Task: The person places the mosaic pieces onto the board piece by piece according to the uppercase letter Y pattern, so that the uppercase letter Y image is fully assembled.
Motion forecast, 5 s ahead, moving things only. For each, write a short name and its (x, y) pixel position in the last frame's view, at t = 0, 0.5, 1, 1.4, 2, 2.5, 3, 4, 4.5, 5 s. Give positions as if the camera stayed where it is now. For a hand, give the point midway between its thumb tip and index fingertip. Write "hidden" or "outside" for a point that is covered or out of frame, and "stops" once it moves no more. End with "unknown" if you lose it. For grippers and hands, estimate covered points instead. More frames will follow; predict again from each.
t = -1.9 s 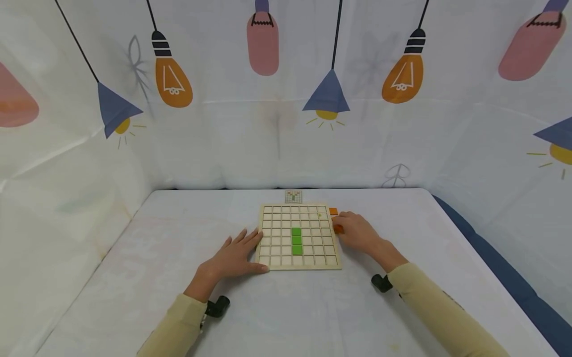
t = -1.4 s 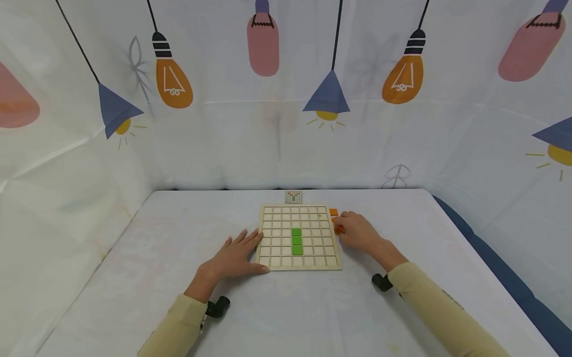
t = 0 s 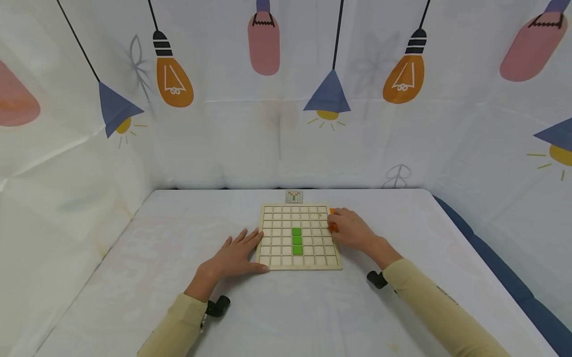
orange square mosaic tile: (333, 227) (327, 228) (323, 225) (316, 225) (306, 224) (299, 223) (291, 221) (282, 216) (277, 215) (277, 215)
right hand: (334, 233) (329, 233) (323, 230) (317, 230) (306, 229) (299, 229) (292, 226) (281, 221) (277, 219) (276, 219)

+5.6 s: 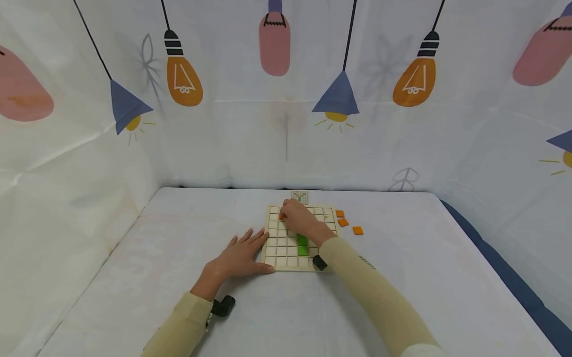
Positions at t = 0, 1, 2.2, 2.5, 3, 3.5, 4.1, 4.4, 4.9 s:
right hand: (282, 220) (291, 223) (322, 221) (327, 222) (337, 224) (344, 224) (345, 227) stops

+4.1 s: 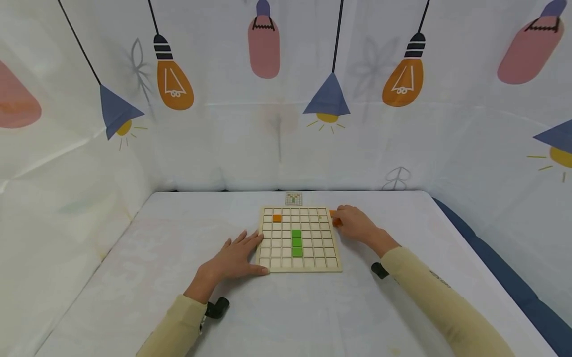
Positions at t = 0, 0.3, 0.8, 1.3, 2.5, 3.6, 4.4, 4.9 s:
orange square mosaic tile: (337, 222) (337, 222) (337, 223) (332, 221) (315, 223) (299, 223) (288, 224) (285, 225)
right hand: (338, 227) (339, 227) (339, 228) (334, 226) (316, 228) (299, 229) (288, 231) (286, 230)

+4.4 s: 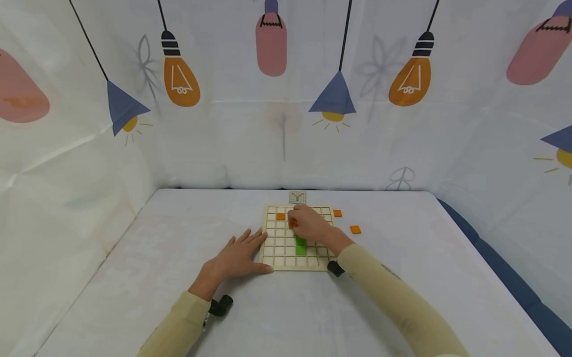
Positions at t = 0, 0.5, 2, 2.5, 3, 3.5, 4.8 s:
right hand: (293, 229) (291, 228) (306, 227) (313, 226) (323, 226) (334, 228) (354, 231)

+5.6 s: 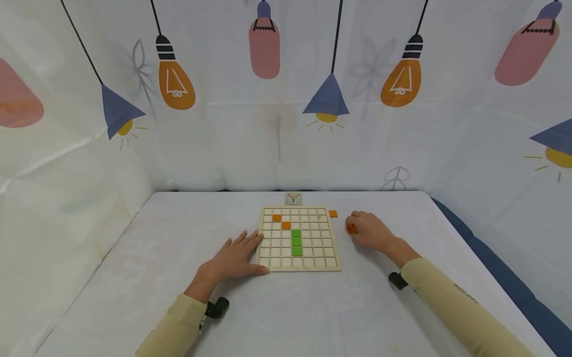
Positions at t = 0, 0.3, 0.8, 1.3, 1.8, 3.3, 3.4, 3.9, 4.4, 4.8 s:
orange square mosaic tile: (351, 229) (351, 228) (348, 227) (343, 226) (337, 226) (315, 224) (314, 224) (310, 224) stops
right hand: (354, 234) (353, 234) (350, 233) (345, 231) (338, 231) (316, 229) (315, 229) (310, 229) (307, 229) (305, 229)

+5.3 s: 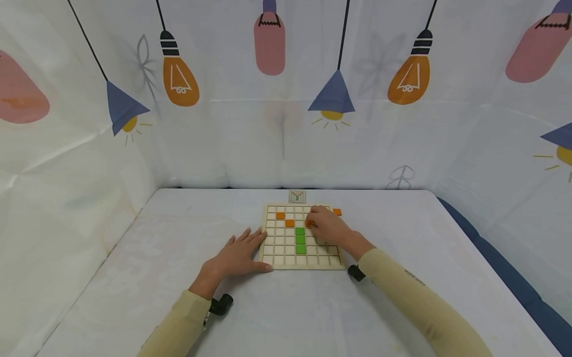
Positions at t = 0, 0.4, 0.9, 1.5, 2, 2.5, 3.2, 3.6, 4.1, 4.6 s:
right hand: (309, 228) (311, 228) (316, 228) (325, 225) (331, 221) (339, 216) stops

